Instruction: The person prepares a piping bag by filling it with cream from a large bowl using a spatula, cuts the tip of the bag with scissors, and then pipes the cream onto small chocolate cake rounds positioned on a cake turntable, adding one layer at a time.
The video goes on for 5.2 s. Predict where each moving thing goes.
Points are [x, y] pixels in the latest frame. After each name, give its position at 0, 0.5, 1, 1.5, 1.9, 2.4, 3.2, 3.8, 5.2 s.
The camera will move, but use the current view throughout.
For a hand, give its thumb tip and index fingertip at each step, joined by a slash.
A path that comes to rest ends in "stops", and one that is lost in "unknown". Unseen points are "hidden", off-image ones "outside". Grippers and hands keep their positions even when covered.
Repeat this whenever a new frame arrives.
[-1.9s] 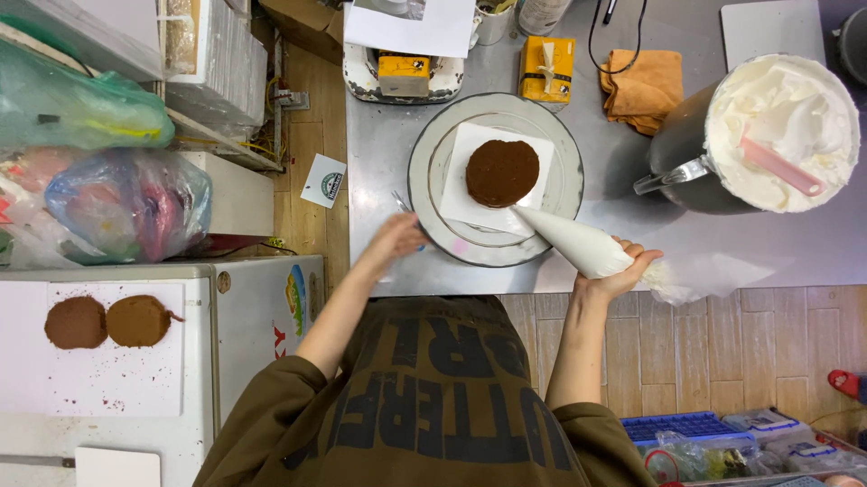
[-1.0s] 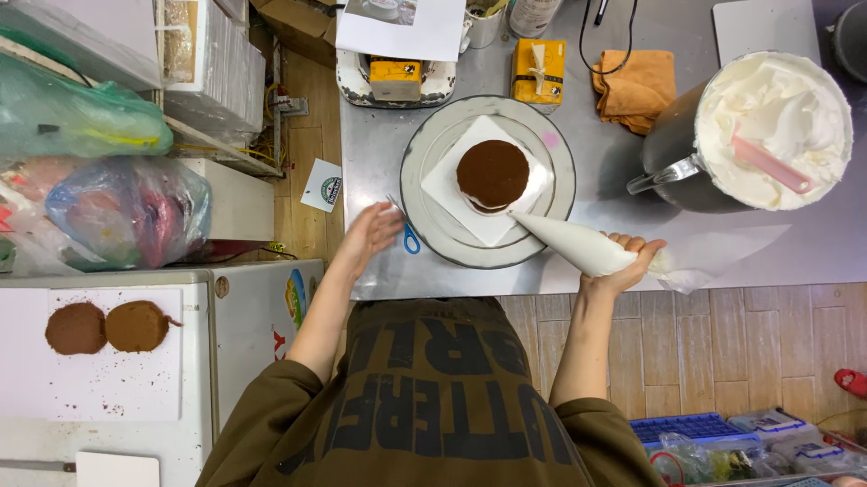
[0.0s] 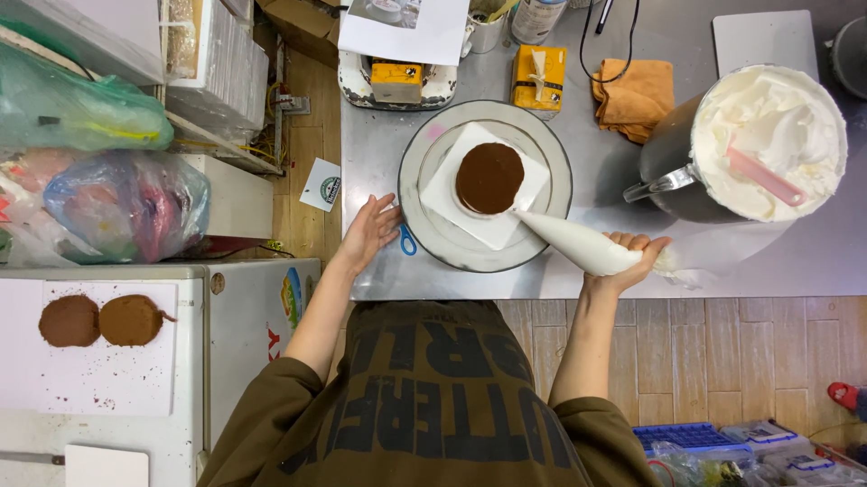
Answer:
piping bag of white cream: [592, 248] [593, 245] [594, 242] [633, 251] [606, 256] [597, 244] [597, 239] [599, 243] [619, 227]
round cake turntable: [485, 185] [486, 188] [482, 191] [487, 193] [483, 191] [488, 191] [485, 190] [487, 197] [465, 193]
chocolate cake on square white board: [489, 180] [490, 182] [486, 186] [489, 188] [485, 184] [492, 186] [487, 185] [491, 190] [470, 187]
left hand: [370, 197]/[392, 195] [370, 204]/[396, 206] [381, 214]/[400, 219] [412, 222]/[414, 223] [429, 246]/[438, 255] [383, 205]/[404, 207] [346, 197]/[388, 190] [367, 200]/[415, 211] [369, 218]/[409, 227]
right hand: [671, 240]/[636, 260] [674, 238]/[639, 259] [674, 234]/[642, 256] [692, 276]/[683, 229] [680, 257]/[650, 263] [681, 245]/[639, 258] [681, 232]/[641, 251] [687, 232]/[645, 255] [711, 232]/[664, 232]

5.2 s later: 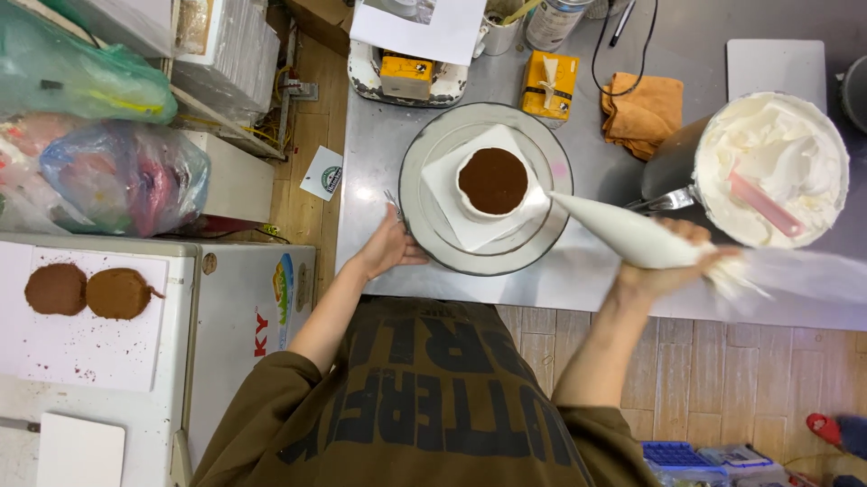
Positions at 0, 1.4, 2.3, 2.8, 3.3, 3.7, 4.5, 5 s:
piping bag of white cream: [642, 239] [534, 171] [544, 190] [711, 190] [571, 217] [603, 189] [582, 190] [628, 228]
round cake turntable: [486, 188] [478, 190] [488, 198] [481, 194] [505, 196] [511, 205] [509, 203] [489, 184]
chocolate cake on square white board: [492, 183] [491, 190] [498, 195] [492, 189] [516, 193] [521, 202] [518, 198] [498, 180]
left hand: [387, 204]/[425, 217] outside [402, 233]/[412, 232] [407, 232]/[410, 225] [423, 227]/[429, 224] [425, 230]/[433, 229] [433, 237]/[439, 238] [394, 210]/[405, 211]
right hand: [738, 254]/[689, 249] [584, 145]/[560, 167] [593, 160]/[577, 182] [719, 186]/[702, 161] [646, 220]/[599, 230] [659, 174]/[628, 192] [634, 162]/[612, 182] [689, 228]/[674, 213]

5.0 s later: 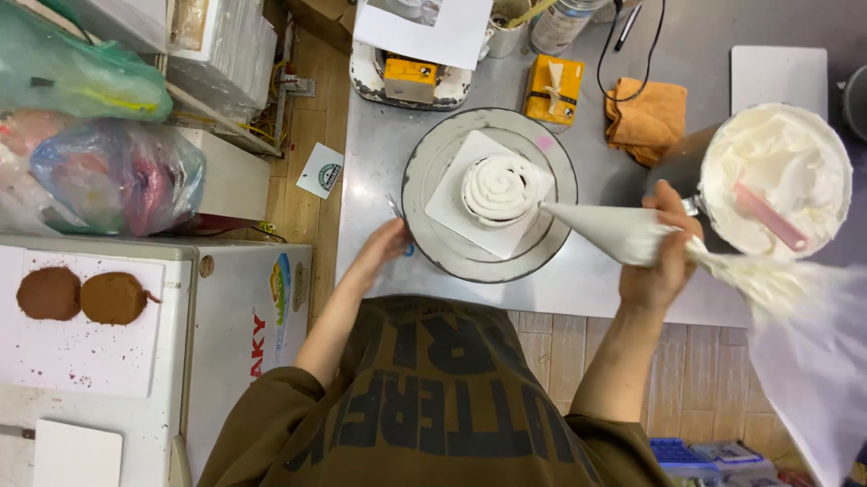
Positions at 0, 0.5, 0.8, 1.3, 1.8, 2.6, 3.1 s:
piping bag of white cream: [629, 233] [594, 213] [588, 222] [574, 227] [576, 222] [701, 263] [599, 253]
round cake turntable: [489, 193] [480, 198] [478, 196] [471, 200] [473, 209] [482, 214] [495, 197]
chocolate cake on square white board: [497, 189] [488, 191] [485, 189] [475, 194] [478, 202] [490, 207] [505, 191]
left hand: [396, 222]/[406, 222] [380, 227]/[399, 227] [411, 265]/[420, 268] [369, 222]/[384, 220] [380, 237]/[401, 247] [384, 244]/[404, 243] [424, 236]/[429, 237]
right hand: [688, 231]/[672, 217] [667, 214]/[622, 223] [663, 221]/[620, 235] [649, 222]/[608, 237] [645, 216]/[602, 228] [737, 287]/[768, 221] [667, 247]/[624, 257]

